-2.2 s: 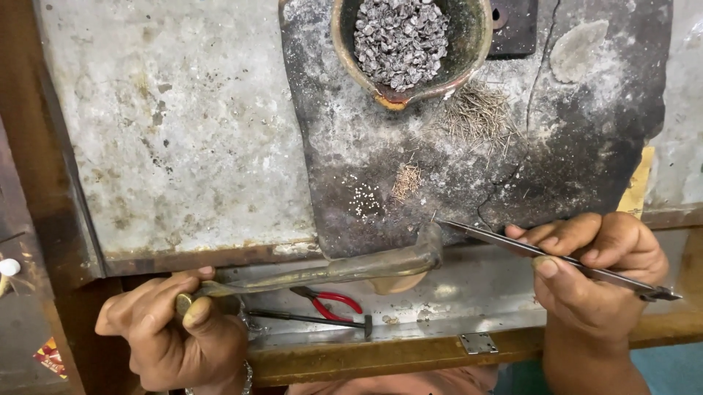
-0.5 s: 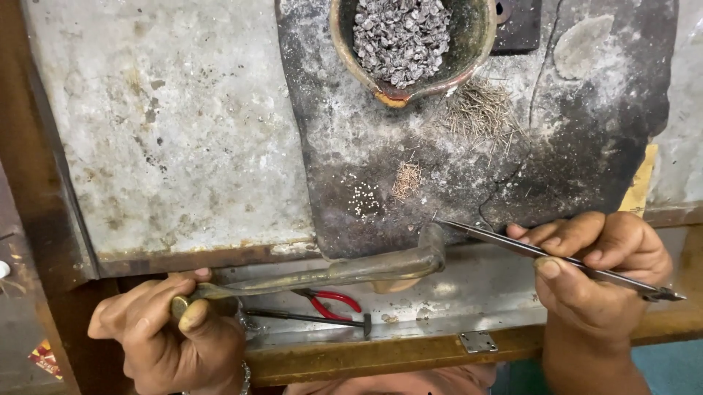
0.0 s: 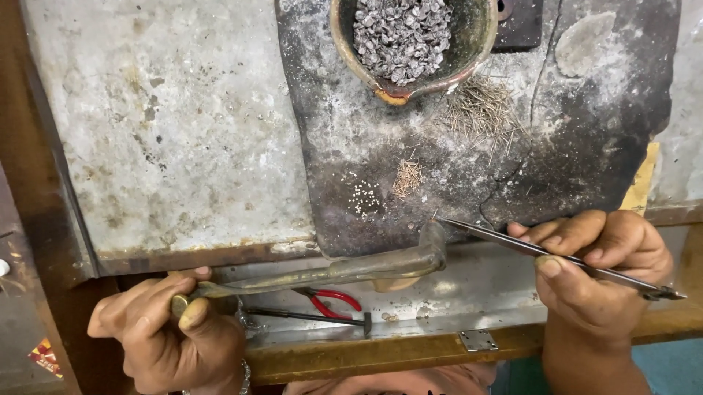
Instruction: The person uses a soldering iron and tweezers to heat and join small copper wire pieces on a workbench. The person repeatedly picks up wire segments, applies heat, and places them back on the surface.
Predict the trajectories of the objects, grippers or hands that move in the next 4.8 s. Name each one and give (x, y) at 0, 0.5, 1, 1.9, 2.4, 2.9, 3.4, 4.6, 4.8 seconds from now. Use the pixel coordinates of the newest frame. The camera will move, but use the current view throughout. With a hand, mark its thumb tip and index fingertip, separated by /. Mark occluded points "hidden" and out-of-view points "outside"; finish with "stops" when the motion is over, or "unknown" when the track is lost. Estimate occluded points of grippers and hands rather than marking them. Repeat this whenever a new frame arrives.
brass soldering torch: (319, 274) (313, 276) (298, 272) (287, 264) (277, 268) (276, 268) (278, 265) (267, 250) (275, 248)
long steel tweezers: (558, 258) (558, 258) (559, 259) (540, 301) (575, 282) (602, 237) (596, 231) (629, 227) (643, 211)
left hand: (196, 312)/(183, 289) (186, 314)/(176, 294) (172, 312)/(168, 294) (157, 316)/(149, 299) (145, 320)/(140, 303) (148, 320)/(142, 295) (151, 315)/(144, 293) (131, 325)/(140, 300) (150, 316)/(148, 294)
right hand: (546, 265)/(594, 260) (548, 260)/(595, 259) (547, 262)/(596, 261) (518, 311)/(560, 308) (567, 291)/(617, 291) (597, 237)/(643, 249) (579, 225)/(630, 240) (604, 212)/(643, 222) (621, 197)/(666, 208)

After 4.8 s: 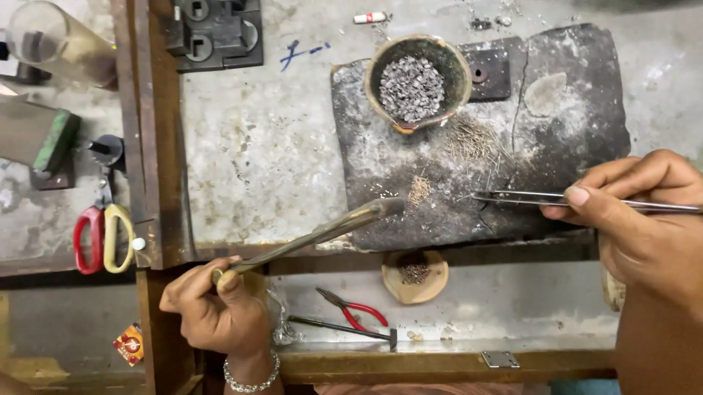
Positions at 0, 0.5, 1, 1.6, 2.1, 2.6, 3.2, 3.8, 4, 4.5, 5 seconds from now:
brass soldering torch: (313, 237) (307, 241) (308, 244) (305, 245) (325, 254) (331, 261) (332, 268) stops
long steel tweezers: (593, 203) (593, 185) (591, 214) (568, 235) (555, 242) (536, 252) stops
small wire piece: (469, 196) (456, 197) (464, 198) (455, 203) (447, 208) (434, 216) (432, 218) stops
left hand: (228, 273)/(224, 265) (218, 278)/(217, 271) (215, 279)/(216, 273) (212, 277)/(212, 273) (231, 275)/(228, 273) (243, 273)/(237, 269) stops
right hand: (575, 194)/(610, 199) (557, 176)/(601, 191) (561, 207)/(607, 213) (552, 234)/(591, 236) (539, 243)/(579, 244) (524, 258)/(563, 254) (523, 254)/(561, 254) stops

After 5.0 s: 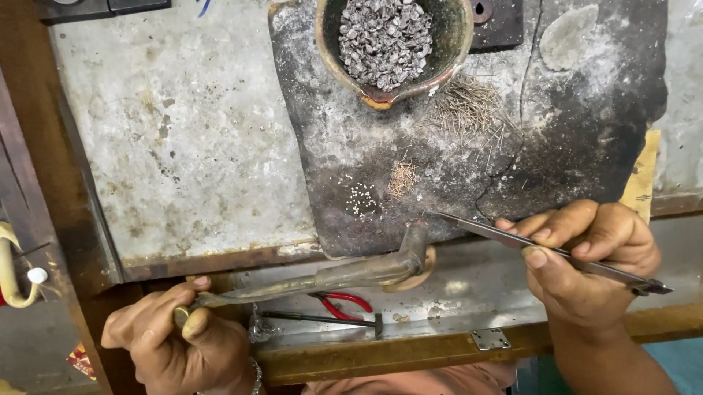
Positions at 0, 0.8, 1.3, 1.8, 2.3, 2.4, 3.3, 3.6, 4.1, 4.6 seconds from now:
brass soldering torch: (308, 283) (301, 279) (304, 278) (307, 276) (303, 273) (301, 273) (310, 274) (314, 270) (301, 267) (296, 269)

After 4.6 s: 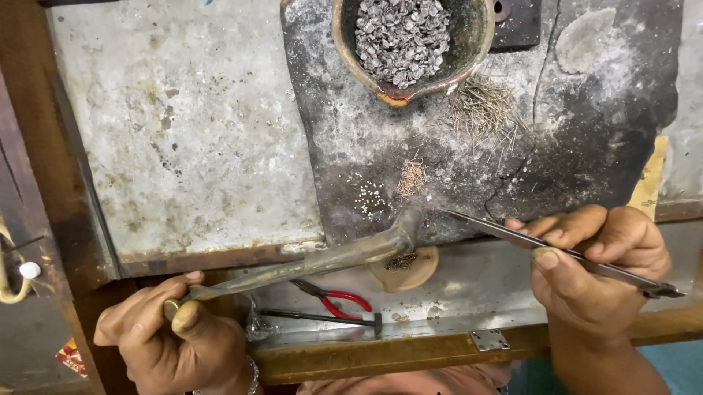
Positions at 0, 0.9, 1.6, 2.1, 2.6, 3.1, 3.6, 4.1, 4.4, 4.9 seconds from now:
brass soldering torch: (302, 268) (315, 276) (316, 275) (317, 274) (317, 275) (317, 275) (310, 275) (304, 268) (297, 262) (274, 252)
long steel tweezers: (564, 253) (562, 251) (561, 252) (561, 251) (560, 252) (559, 253) (560, 252) (559, 252) (559, 253) (566, 315)
left hand: (185, 311)/(180, 293) (199, 310)/(189, 295) (199, 307)/(191, 293) (201, 308)/(190, 292) (199, 307)/(189, 295) (200, 308)/(190, 293) (194, 307)/(186, 293) (184, 305)/(180, 290) (179, 303)/(178, 291) (148, 332)/(160, 302)
right hand: (544, 255)/(590, 251) (544, 252)/(590, 247) (539, 255)/(589, 250) (541, 254)/(589, 250) (539, 254)/(589, 252) (538, 254)/(589, 253) (539, 255)/(587, 251) (540, 255)/(589, 253) (539, 254)/(592, 255) (532, 316)/(580, 321)

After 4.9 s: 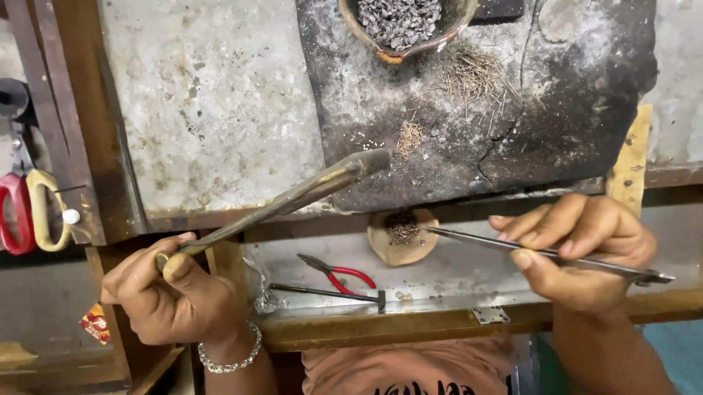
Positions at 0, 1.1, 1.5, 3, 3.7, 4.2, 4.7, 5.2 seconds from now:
brass soldering torch: (280, 205) (277, 223) (276, 221) (287, 225) (303, 231) (306, 229) (303, 238) (301, 240)
long steel tweezers: (549, 255) (549, 226) (544, 210) (556, 204) (532, 208) (530, 206) stops
small wire piece: hidden hidden hidden (439, 169) (419, 178) (417, 178) stops
left hand: (168, 260)/(177, 247) (166, 273)/(166, 260) (167, 268)/(167, 255) (177, 269)/(174, 264) (192, 258)/(187, 251) (203, 253)/(193, 247) (194, 261)/(188, 251) (191, 262)/(186, 255)
right hand: (519, 260)/(562, 258) (512, 230)/(548, 235) (506, 204)/(555, 223) (539, 207)/(592, 205) (516, 216)/(568, 210) (511, 214)/(568, 208) stops

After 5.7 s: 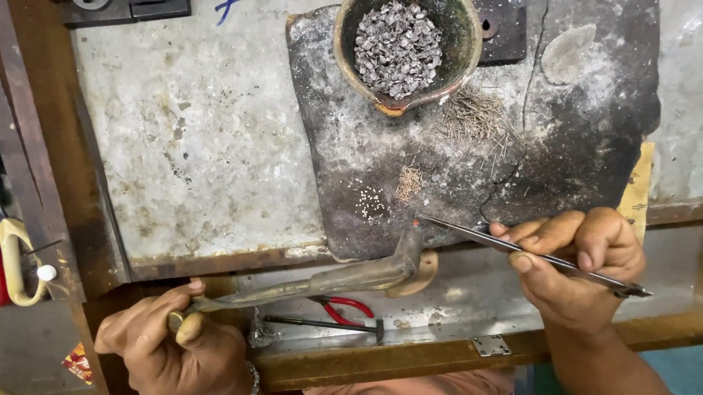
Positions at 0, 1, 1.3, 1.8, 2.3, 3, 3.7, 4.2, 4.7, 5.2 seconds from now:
brass soldering torch: (302, 287) (303, 286) (304, 285) (301, 283) (287, 276) (277, 267) (266, 271) (273, 274) (300, 275) (301, 274)
long steel tweezers: (535, 256) (535, 255) (535, 255) (535, 255) (533, 255) (534, 312) (546, 268) (541, 253) (541, 262) (540, 265)
left hand: (184, 319)/(181, 303) (189, 320)/(181, 305) (189, 319)/(182, 305) (187, 318)/(182, 303) (172, 323)/(167, 303) (159, 329)/(162, 308) (138, 341)/(141, 319) (158, 339)/(154, 312) (184, 317)/(179, 305) (187, 314)/(179, 302)
right hand: (520, 264)/(578, 263) (523, 264)/(578, 263) (520, 260)/(580, 260) (520, 262)/(577, 261) (520, 265)/(576, 262) (499, 313)/(544, 314) (528, 275)/(582, 272) (525, 258)/(586, 255) (521, 269)/(575, 259) (519, 271)/(573, 265)

